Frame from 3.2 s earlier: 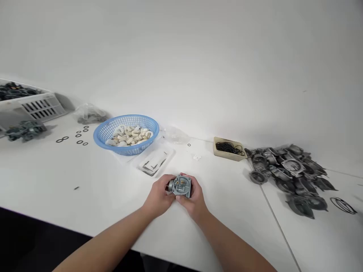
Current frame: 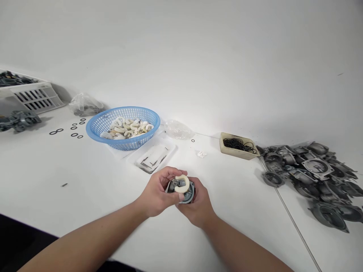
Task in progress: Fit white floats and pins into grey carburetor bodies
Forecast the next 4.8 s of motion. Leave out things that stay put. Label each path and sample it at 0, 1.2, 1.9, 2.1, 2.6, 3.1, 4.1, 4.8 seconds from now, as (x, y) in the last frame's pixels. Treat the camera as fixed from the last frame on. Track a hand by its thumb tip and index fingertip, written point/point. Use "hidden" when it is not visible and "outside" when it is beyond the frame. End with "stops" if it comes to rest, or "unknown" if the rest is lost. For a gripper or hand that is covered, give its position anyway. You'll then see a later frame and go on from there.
white horseshoe float: (182, 184) (183, 189) stops
left hand: (183, 197)/(181, 177) (181, 201)/(186, 172) (184, 200)/(188, 173) (182, 203)/(186, 172) (180, 209)/(183, 168) (182, 207)/(187, 172) stops

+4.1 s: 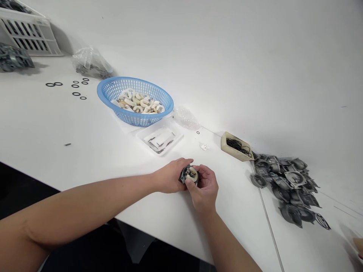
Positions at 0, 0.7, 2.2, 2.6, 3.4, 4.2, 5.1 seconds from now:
small metal pin: hidden hidden hidden hidden hidden (178, 137) (188, 164)
left hand: (188, 187)/(194, 161) (188, 188)/(193, 160) (162, 148)/(166, 149) (163, 146)/(167, 147) (163, 147)/(165, 149) (175, 138)/(176, 140) (187, 161)/(189, 164)

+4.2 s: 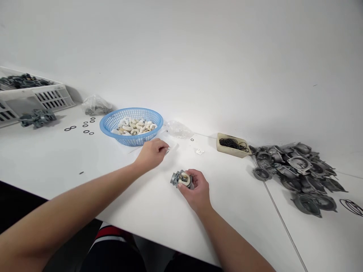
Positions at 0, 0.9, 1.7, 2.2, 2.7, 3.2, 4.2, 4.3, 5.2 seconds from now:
grey carburetor body: (182, 180) (188, 182) stops
white horseshoe float: (185, 178) (189, 182) (190, 181) stops
small metal pin: (168, 148) (182, 171) (184, 171) (180, 174) (183, 176) (183, 178) stops
left hand: (165, 149)/(168, 151) (181, 168)/(183, 170) (183, 169)/(185, 171) (178, 172)/(181, 174) (181, 175)/(184, 178) (181, 176)/(184, 181) (179, 177)/(180, 182) (179, 178)/(181, 183) (182, 181)/(183, 184)
right hand: (181, 184)/(187, 172) (187, 187)/(192, 174) (190, 187)/(195, 173) stops

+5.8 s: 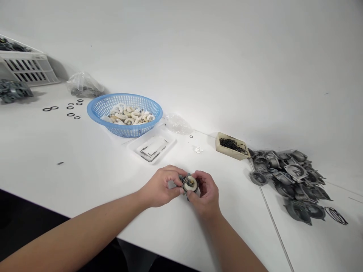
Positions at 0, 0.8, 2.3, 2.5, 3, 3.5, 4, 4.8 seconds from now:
left hand: (182, 190)/(181, 189) (185, 191)/(185, 178) (184, 189)/(185, 177) (185, 190)/(184, 178) (182, 188)/(185, 177) (179, 184)/(182, 176) (177, 182)/(178, 175) (180, 181)/(180, 181)

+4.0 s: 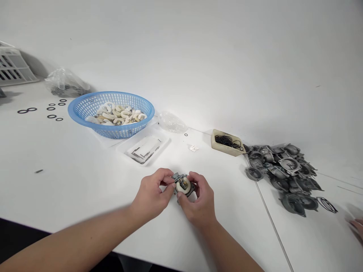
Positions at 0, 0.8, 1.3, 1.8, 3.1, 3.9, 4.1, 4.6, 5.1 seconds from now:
left hand: (171, 184)/(172, 176) (174, 183)/(175, 183) (174, 184)/(177, 183) (176, 185)/(180, 179) (177, 186)/(182, 175) (176, 182)/(181, 174) (176, 179)/(178, 172) (177, 181)/(177, 174) (179, 181)/(177, 177)

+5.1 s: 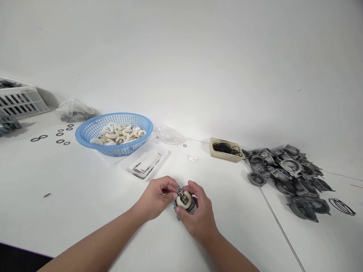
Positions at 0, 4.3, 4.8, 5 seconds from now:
left hand: (179, 193)/(177, 190) outside (4, 127)/outside outside

